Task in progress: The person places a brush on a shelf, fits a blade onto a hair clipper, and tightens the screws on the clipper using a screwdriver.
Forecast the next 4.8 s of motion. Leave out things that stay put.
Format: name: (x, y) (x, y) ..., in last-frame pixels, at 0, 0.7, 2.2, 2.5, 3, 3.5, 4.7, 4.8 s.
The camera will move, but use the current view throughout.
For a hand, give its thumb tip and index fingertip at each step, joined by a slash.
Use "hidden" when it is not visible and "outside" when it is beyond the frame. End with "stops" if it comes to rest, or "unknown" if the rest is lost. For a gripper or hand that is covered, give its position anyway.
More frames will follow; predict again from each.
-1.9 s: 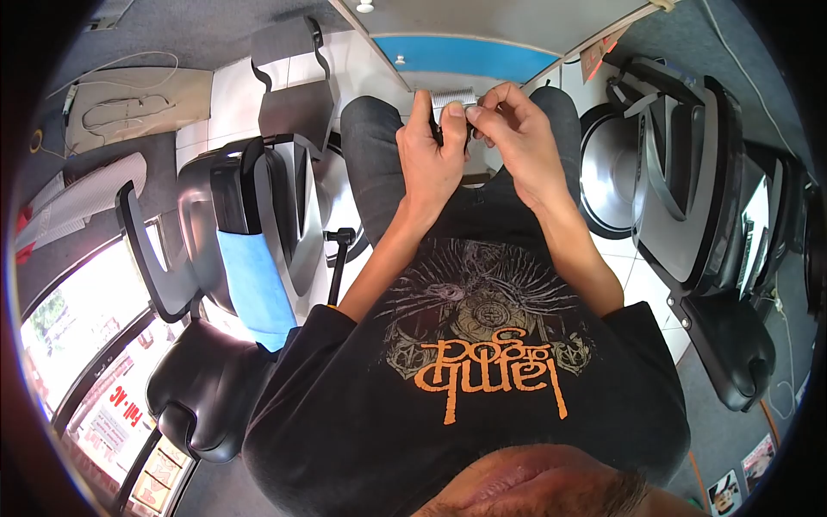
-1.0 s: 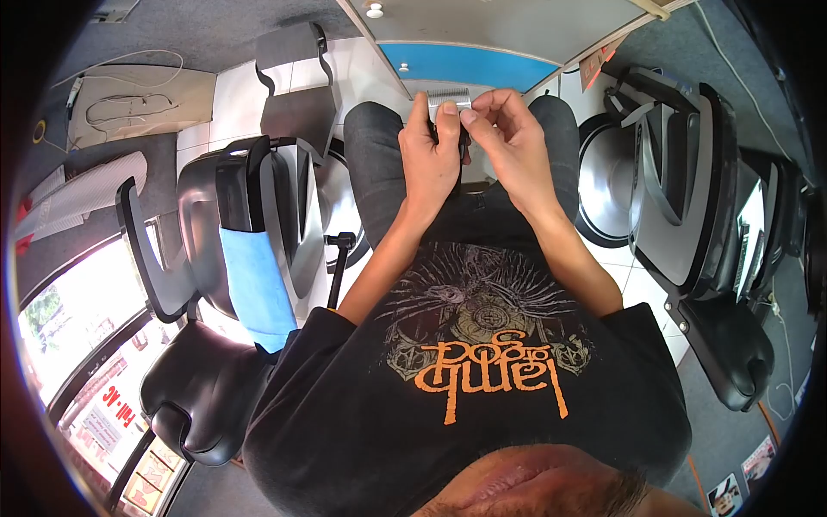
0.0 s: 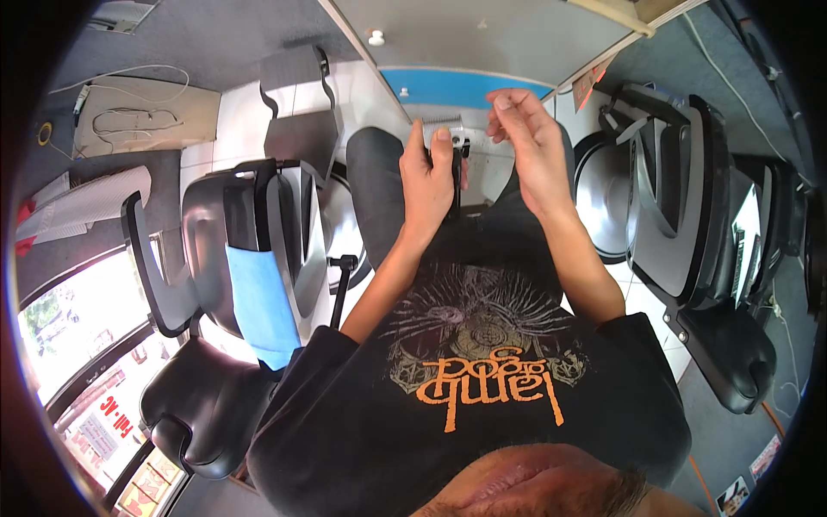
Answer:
black hair clipper: (455, 165) (441, 176) (460, 159) (454, 161) (452, 161) (458, 159) (452, 166) (452, 166)
green-handled screwdriver: hidden outside (574, 172) (566, 169) (562, 167) (559, 161) (531, 146) (531, 145)
left hand: (443, 127)/(449, 137) (429, 135)/(440, 141) (462, 130)/(456, 131) (460, 132)/(446, 126) (459, 132)/(439, 122) (475, 148)/(452, 147) (463, 147)/(447, 158) (463, 148)/(448, 159)
right hand: (498, 102)/(488, 102) outside (595, 190)/(589, 165) (589, 184)/(582, 160) (585, 182)/(577, 158) (588, 179)/(576, 153) (548, 145)/(566, 123) (542, 147)/(563, 121)

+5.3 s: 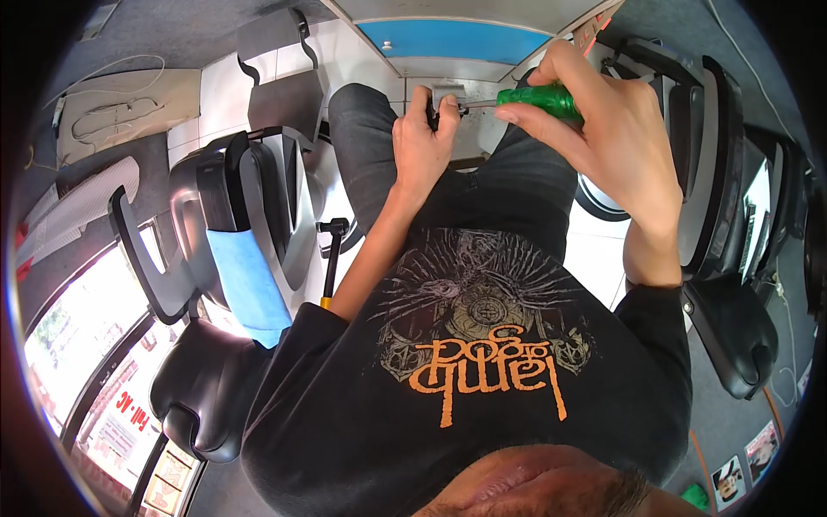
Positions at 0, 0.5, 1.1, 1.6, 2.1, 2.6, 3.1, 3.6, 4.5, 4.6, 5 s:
black hair clipper: (438, 121) (437, 129) (447, 117) (460, 119) (459, 117) (423, 121) (433, 153) (426, 154) (457, 133) stops
green-handled screwdriver: (517, 102) (563, 46) (491, 153) (515, 180) (510, 179) (546, 150) hidden hidden (545, 103) (539, 105) (520, 109)
left hand: (451, 100)/(434, 118) (421, 81)/(433, 98) (411, 69)/(445, 82) (380, 69)/(481, 60) (378, 68)/(476, 66) (356, 68)/(432, 63) (372, 96)/(449, 97) (364, 96)/(444, 97) (417, 76)/(484, 89) (426, 78)/(486, 92) (434, 87)/(483, 93)
right hand: (517, 111)/(545, 78) (587, 78)/(585, 60) (450, 164)/(457, 155) (467, 191)/(476, 175) (463, 190)/(466, 175) (505, 121)/(499, 139) unknown

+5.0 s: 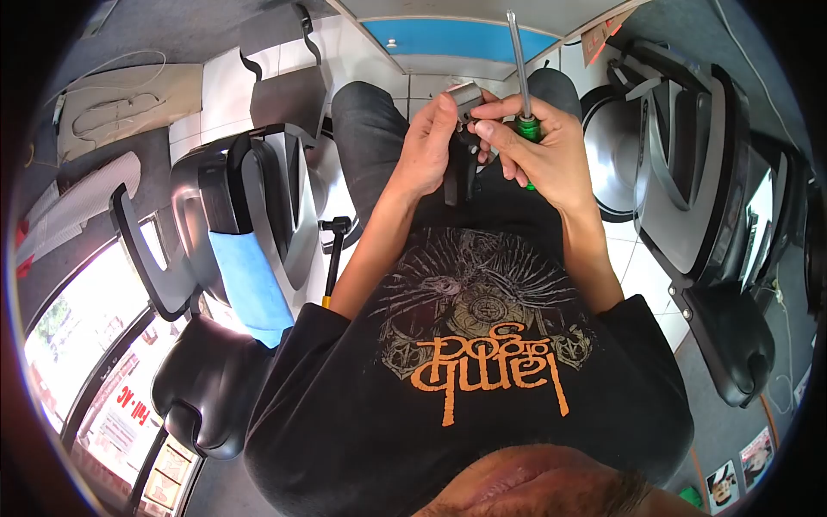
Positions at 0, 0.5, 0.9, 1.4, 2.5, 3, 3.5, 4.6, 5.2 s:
green-handled screwdriver: (527, 119) (526, 121) (530, 113) (518, 111) (529, 122) (528, 118) (528, 118) (561, 162) (559, 164)
left hand: (441, 94)/(490, 100) (454, 97)/(496, 109) (461, 102)/(501, 113) (474, 101)/(500, 115) (471, 91)/(496, 115) (487, 110)/(492, 116) (443, 97)/(496, 118) (467, 125)/(486, 123) (471, 144)/(462, 121)
right hand: (481, 125)/(475, 114) (484, 125)/(483, 117) (485, 131)/(499, 102) (491, 125)/(492, 101) (495, 117)/(495, 109) (493, 123)/(507, 130) (513, 100)/(510, 104) (558, 174)/(540, 148) (556, 174)/(540, 155)

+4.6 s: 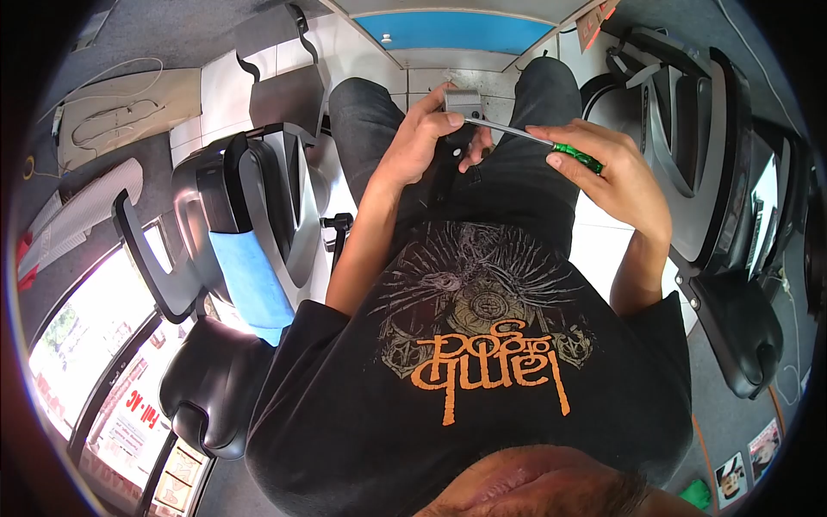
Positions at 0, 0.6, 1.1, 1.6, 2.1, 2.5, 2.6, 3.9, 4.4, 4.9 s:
black hair clipper: (454, 142) (446, 130) (446, 127) (439, 137) (435, 141) (437, 142) (439, 142) (460, 148) stops
green-handled screwdriver: (558, 147) (556, 150) (556, 143) (557, 122) (547, 125) (544, 106) (541, 100) (564, 102) (557, 105) (559, 108)
left hand: (459, 113)/(480, 112) (466, 133)/(457, 111) (470, 129)/(452, 102) (471, 126)/(455, 109) (463, 125)/(450, 112) (458, 124)/(457, 106) (458, 124)/(457, 107) (481, 130)/(479, 113) (472, 126)/(471, 108) (479, 130)/(477, 111)
right hand: (555, 160)/(535, 134) (553, 160)/(537, 142) (551, 151)/(550, 130) (569, 136)/(567, 112) (574, 140)/(569, 101) (584, 114)/(586, 97) (583, 112)/(588, 88) (604, 79)/(613, 74) (594, 87)/(606, 82) (592, 100)/(602, 92)

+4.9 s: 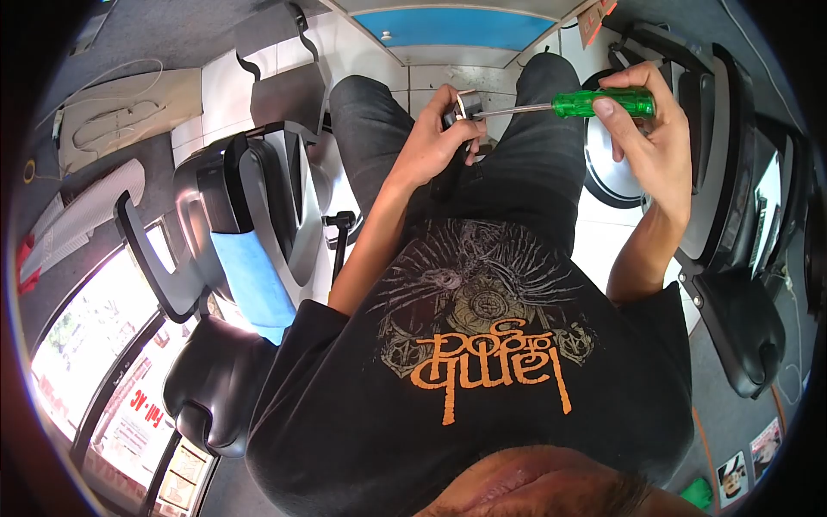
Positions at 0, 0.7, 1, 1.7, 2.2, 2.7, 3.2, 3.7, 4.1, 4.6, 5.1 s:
black hair clipper: (457, 145) (455, 146) (456, 128) (474, 117) (488, 131) (487, 139) (485, 139) (482, 124) (484, 135) (479, 131) (480, 147)
green-handled screwdriver: (561, 105) (573, 86) (565, 87) (496, 146) (538, 142) (538, 149) (536, 149) (530, 140) (536, 148) (522, 146) (571, 106)
left hand: (480, 127)/(478, 108) (475, 122)/(473, 104) (458, 85)/(460, 67) (453, 66)/(457, 72) (412, 56)/(485, 64) (417, 64)/(482, 70) (419, 69)/(481, 65) (449, 124)/(469, 45) (416, 60)/(479, 47) (498, 94)/(467, 65) (480, 83)/(483, 83)
right hand: (594, 96)/(604, 88) (622, 64)/(610, 68) (552, 126)/(539, 99) (466, 152)/(483, 113) (508, 153)/(474, 138) (500, 151)/(472, 143) (501, 151)/(470, 140) (485, 143)/(469, 137) (492, 148)/(472, 140) (486, 142)/(480, 130) (512, 90)/(507, 73)

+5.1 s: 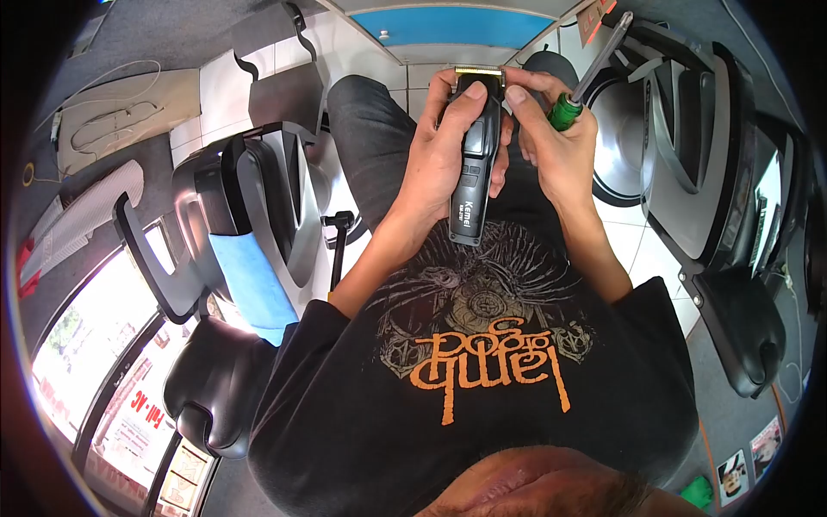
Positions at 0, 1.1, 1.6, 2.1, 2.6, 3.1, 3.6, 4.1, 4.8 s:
black hair clipper: (478, 149) (493, 161) (494, 165) (504, 173) (507, 172) (508, 172) (505, 171) (504, 171) (369, 155)
green-handled screwdriver: (570, 106) (568, 98) (578, 95) (594, 113) (597, 116) (596, 115) (596, 112) (597, 111) (565, 103)
left hand: (478, 84)/(481, 83) (493, 90)/(491, 91) (490, 87)/(496, 96) (505, 95)/(511, 100) (511, 106)/(511, 100) (515, 110)/(509, 96) (510, 105)/(508, 95) (508, 104)/(507, 95) (315, 112)/(369, 65)
right hand: (510, 90)/(505, 73) (516, 84)/(504, 80) (522, 84)/(512, 79) (535, 96)/(532, 85) (540, 99)/(536, 89) (540, 101)/(535, 90) (539, 100)/(533, 88) (539, 100)/(532, 87) (554, 116)/(555, 87)

